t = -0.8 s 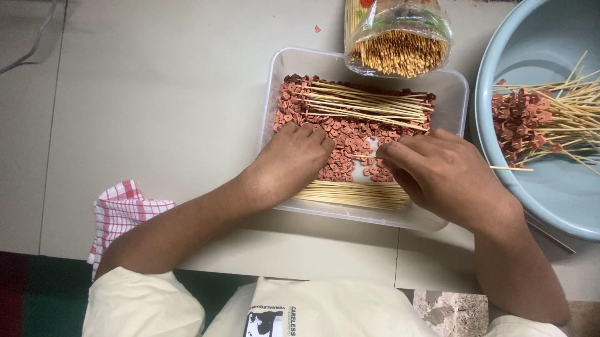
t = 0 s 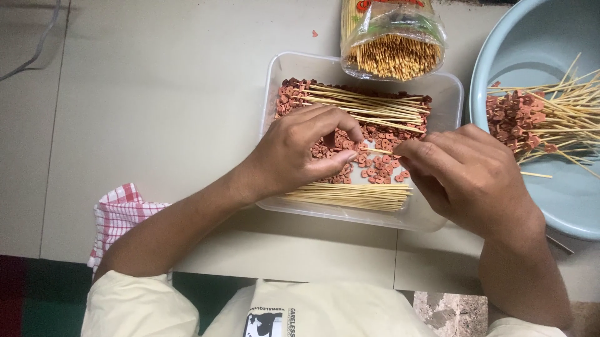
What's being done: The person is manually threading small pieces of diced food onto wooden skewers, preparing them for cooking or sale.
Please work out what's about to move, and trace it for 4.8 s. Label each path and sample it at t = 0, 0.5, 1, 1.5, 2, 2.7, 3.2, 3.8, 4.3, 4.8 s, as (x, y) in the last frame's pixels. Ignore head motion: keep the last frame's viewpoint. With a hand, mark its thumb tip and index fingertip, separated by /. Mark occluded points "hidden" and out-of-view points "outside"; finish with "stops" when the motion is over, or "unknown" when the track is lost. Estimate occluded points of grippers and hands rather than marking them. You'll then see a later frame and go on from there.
single wooden skewer: (384, 152) (380, 153) (380, 153) (384, 151) (380, 151) (360, 105) hidden hidden hidden hidden
small reddish food piece: (361, 148) (363, 149) (363, 150) (363, 148) (362, 149) (313, 94) hidden hidden hidden hidden
left hand: (354, 149)/(355, 142) (356, 151)/(359, 146) (359, 153)/(361, 146) (354, 144)/(356, 140) (351, 143)/(351, 148) (304, 93)/(304, 92) (299, 81)/(295, 79) (280, 82)/(289, 83) (297, 87)/(293, 79) (330, 110)/(334, 98)
right hand: (405, 158)/(403, 151) (400, 156)/(395, 153) (397, 159)/(394, 152) (402, 156)/(399, 150) (398, 157)/(395, 150) (429, 120)/(413, 128) (384, 131)/(374, 98) (378, 139)/(366, 103) (381, 136)/(367, 100) (375, 131)/(371, 104)

